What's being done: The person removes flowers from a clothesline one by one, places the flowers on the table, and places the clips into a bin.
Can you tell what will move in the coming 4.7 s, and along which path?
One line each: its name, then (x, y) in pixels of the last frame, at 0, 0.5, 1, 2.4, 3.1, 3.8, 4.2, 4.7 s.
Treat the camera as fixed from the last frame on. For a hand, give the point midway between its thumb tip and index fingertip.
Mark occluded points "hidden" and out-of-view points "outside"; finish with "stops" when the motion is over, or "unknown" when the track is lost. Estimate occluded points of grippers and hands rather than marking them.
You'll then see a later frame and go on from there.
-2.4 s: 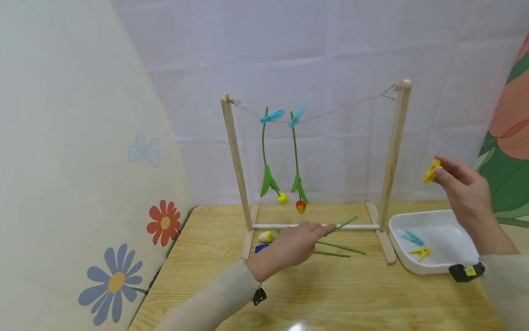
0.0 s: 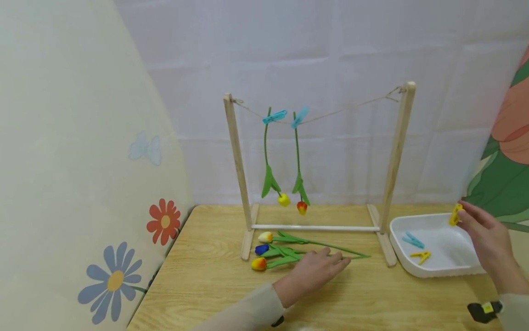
orange-yellow tulip: (301, 258) (302, 262) (305, 276) stops
yellow clothespin: (455, 214) (455, 222) (453, 226) (424, 237) (424, 237) (424, 237) (424, 237) hidden
left hand: (321, 260) (321, 264) (322, 271) (293, 229) (281, 211) (273, 190) (272, 175) (276, 159)
right hand: (435, 203) (432, 209) (432, 215) (414, 200) (401, 187) (383, 171) (368, 160) (347, 141)

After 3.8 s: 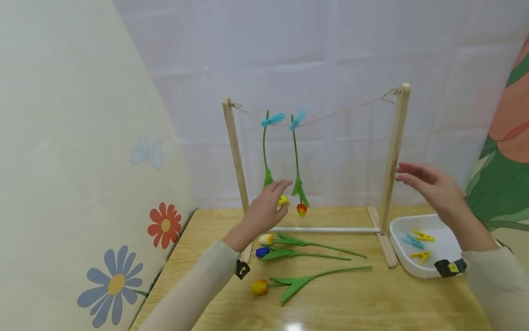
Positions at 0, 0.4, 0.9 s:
left hand: (273, 191) (272, 177) (274, 161)
right hand: (381, 171) (365, 161) (344, 142)

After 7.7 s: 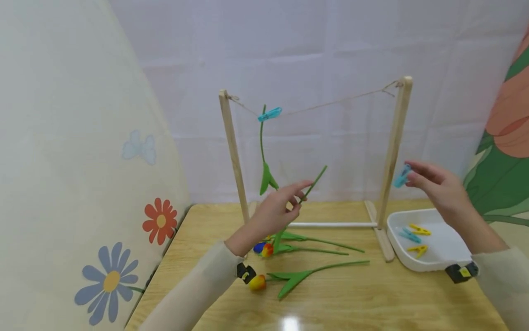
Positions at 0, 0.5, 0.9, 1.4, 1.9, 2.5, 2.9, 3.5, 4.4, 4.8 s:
red-yellow tulip: (291, 211) (295, 225) (300, 229) (302, 237) (306, 245) (306, 250) (306, 251) (307, 252) (305, 261) (304, 264)
light blue clothespin: (403, 177) (417, 183) (428, 185) (437, 189) (443, 196) (449, 206) (449, 213) (451, 220) (441, 237) (441, 237)
left hand: (290, 194) (299, 208) (303, 216) (309, 223) (315, 234) (319, 242) (320, 244) (322, 246) (319, 247) (316, 244)
right hand: (386, 170) (402, 177) (411, 178) (420, 181) (424, 185) (430, 196) (431, 202) (430, 207) (431, 210) (425, 202)

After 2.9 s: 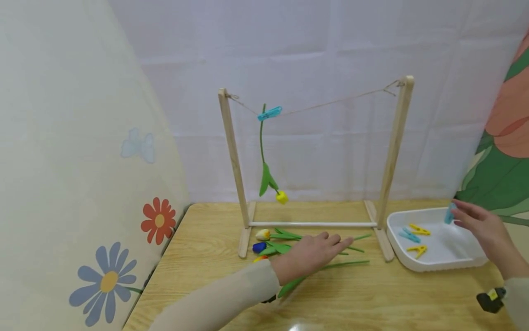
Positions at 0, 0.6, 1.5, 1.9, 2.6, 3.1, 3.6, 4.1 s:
red-yellow tulip: (306, 252) (307, 253) (305, 262) stops
light blue clothespin: (450, 213) (452, 221) (442, 238) stops
left hand: (320, 244) (322, 246) (319, 247) (316, 244) (308, 226) (295, 212) (278, 193) (260, 175)
right hand: (431, 202) (430, 207) (431, 210) (425, 203) (409, 184) (407, 165) (399, 151) (388, 135)

